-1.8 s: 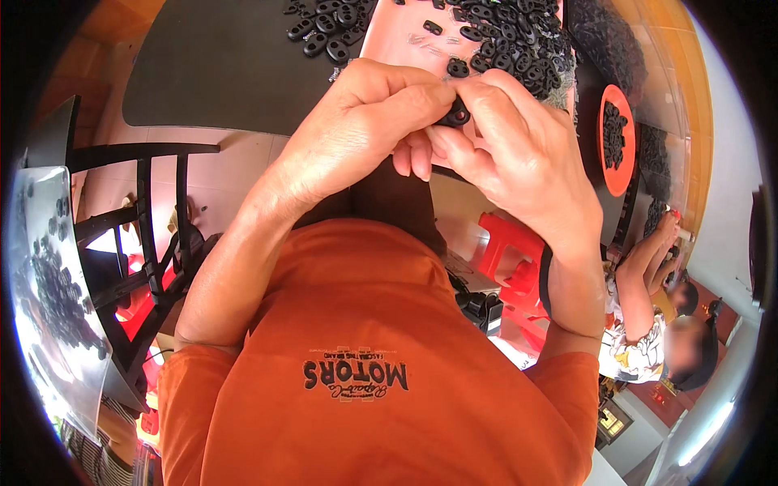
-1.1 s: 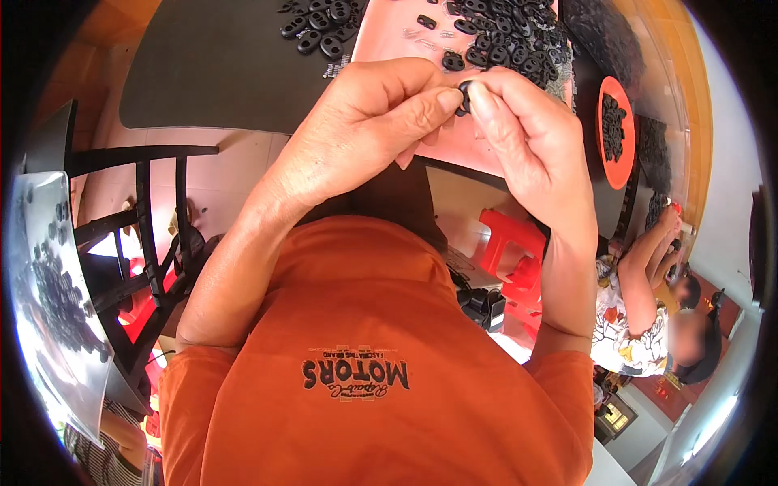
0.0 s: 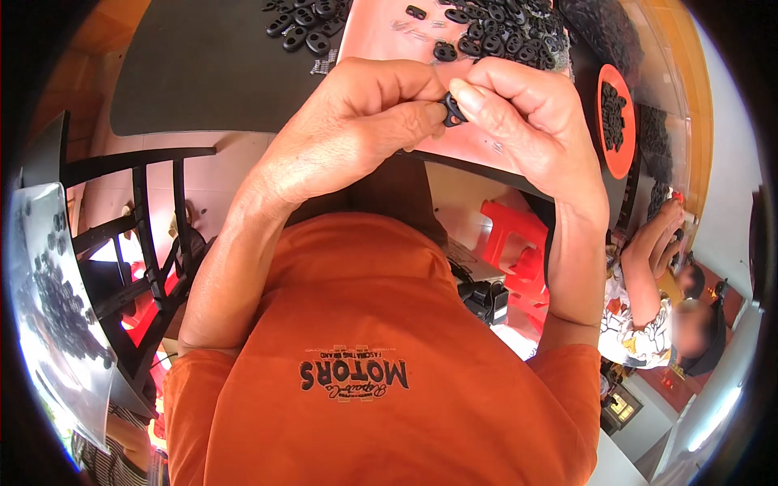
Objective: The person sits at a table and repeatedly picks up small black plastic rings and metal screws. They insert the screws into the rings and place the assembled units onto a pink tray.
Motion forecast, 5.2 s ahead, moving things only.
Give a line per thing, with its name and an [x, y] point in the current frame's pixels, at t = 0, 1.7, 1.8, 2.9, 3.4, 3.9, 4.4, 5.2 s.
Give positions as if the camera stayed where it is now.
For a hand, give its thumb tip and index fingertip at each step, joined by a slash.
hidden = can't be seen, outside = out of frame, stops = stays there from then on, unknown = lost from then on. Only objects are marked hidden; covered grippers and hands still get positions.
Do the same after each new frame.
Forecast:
black oval plastic cord lock: [453, 109] [458, 115] [458, 114] [452, 127] [443, 129] [455, 125] [472, 115] [448, 114]
left hand: [450, 105]/[439, 128] [449, 100]/[458, 117] [448, 101]/[458, 116] [431, 116]/[438, 129] [419, 129]/[401, 149] [442, 115]/[442, 137] [469, 109]/[474, 108] [430, 103]/[423, 133]
right hand: [459, 94]/[487, 121] [447, 147]/[483, 152] [445, 149]/[481, 147] [430, 150]/[464, 108] [415, 151]/[454, 130] [469, 124]/[470, 121] [489, 109]/[482, 121] [435, 137]/[458, 119]

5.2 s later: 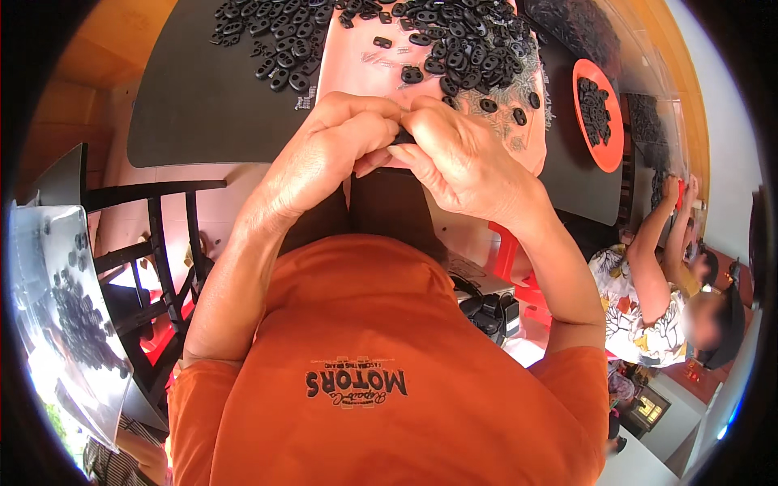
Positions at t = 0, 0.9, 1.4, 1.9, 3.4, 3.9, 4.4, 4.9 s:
black oval plastic cord lock: [404, 136] [591, 115] hidden hidden hidden hidden hidden hidden
small black plastic ring insert: [383, 41] [383, 41] [383, 41] [383, 41] [399, 105] [405, 127] [403, 146] [389, 109]
left hand: [384, 129]/[383, 156] [413, 154]/[370, 171] [400, 155]/[369, 165] [413, 154]/[376, 164] [399, 110]/[400, 126] [397, 128]/[399, 161] [385, 134]/[404, 169] [379, 123]/[385, 134]
right hand: [395, 158]/[415, 139] [598, 117]/[581, 126] [584, 109]/[578, 101] [391, 36]/[399, 33] [421, 116]/[411, 103] [418, 143]/[409, 114] [405, 144]/[423, 143] [411, 73]/[414, 74]

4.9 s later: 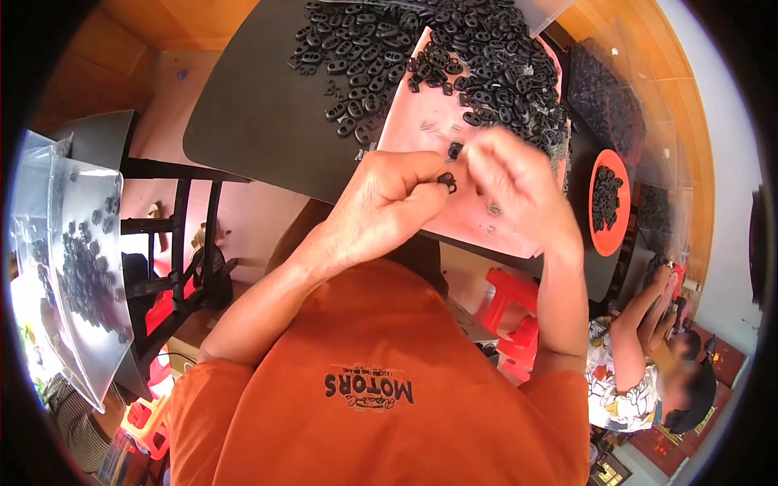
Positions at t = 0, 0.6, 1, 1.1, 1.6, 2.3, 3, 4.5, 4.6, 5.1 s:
small black plastic ring insert: [446, 182] [451, 187] [448, 185] [449, 185] [445, 172] [439, 168] [444, 172] [435, 200] [437, 198] [446, 201]
small metal spring: hidden hidden hidden hidden [448, 120] [450, 162] hidden hidden hidden hidden
left hand: [436, 192]/[437, 201] [440, 187]/[442, 191] [435, 187]/[440, 190] [434, 186]/[441, 190] [439, 175]/[442, 189] [433, 173]/[443, 174] [434, 178]/[433, 187] [425, 201]/[434, 212] [428, 200]/[434, 213] [432, 201]/[441, 201]
right hand: [471, 155]/[471, 154] [476, 110]/[480, 109] [457, 106]/[472, 104] [450, 104]/[472, 106] [454, 122]/[461, 116] [455, 158]/[468, 163] [452, 160]/[455, 159] [442, 195]/[456, 201] [444, 194]/[458, 200] [460, 117]/[462, 110]

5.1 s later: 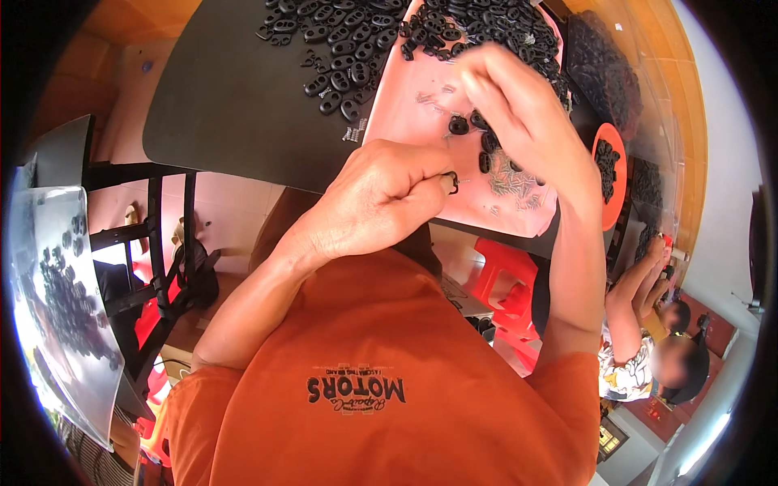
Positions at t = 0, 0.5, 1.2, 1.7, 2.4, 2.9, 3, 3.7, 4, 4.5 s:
small black plastic ring insert: [451, 182] [447, 178] [446, 173] [447, 169] [430, 150] [426, 153] [422, 155] [433, 167] [442, 177] [446, 177]
small metal spring: hidden [461, 177] [461, 172] [460, 166] [439, 141] [434, 143] [435, 147] [447, 165] [456, 175] [458, 177]
black oval plastic housing: hidden [441, 63] [443, 65] hidden hidden hidden hidden [476, 160] [472, 176] [473, 176]
left hand: [434, 183]/[443, 181] [430, 181]/[437, 184] [430, 178]/[437, 180] [433, 174]/[443, 177] [410, 144]/[426, 163] [409, 145]/[422, 173] [411, 145]/[420, 176] [420, 163]/[423, 182] [435, 169]/[432, 189] [434, 175]/[432, 192]
right hand: [464, 87]/[465, 80] [455, 73]/[449, 59] [445, 64]/[445, 52] [437, 70]/[435, 63] [450, 160]/[440, 132] [439, 169]/[438, 151] [436, 171]/[436, 160] [486, 139]/[477, 170] [472, 157]/[484, 187] [469, 158]/[494, 182]

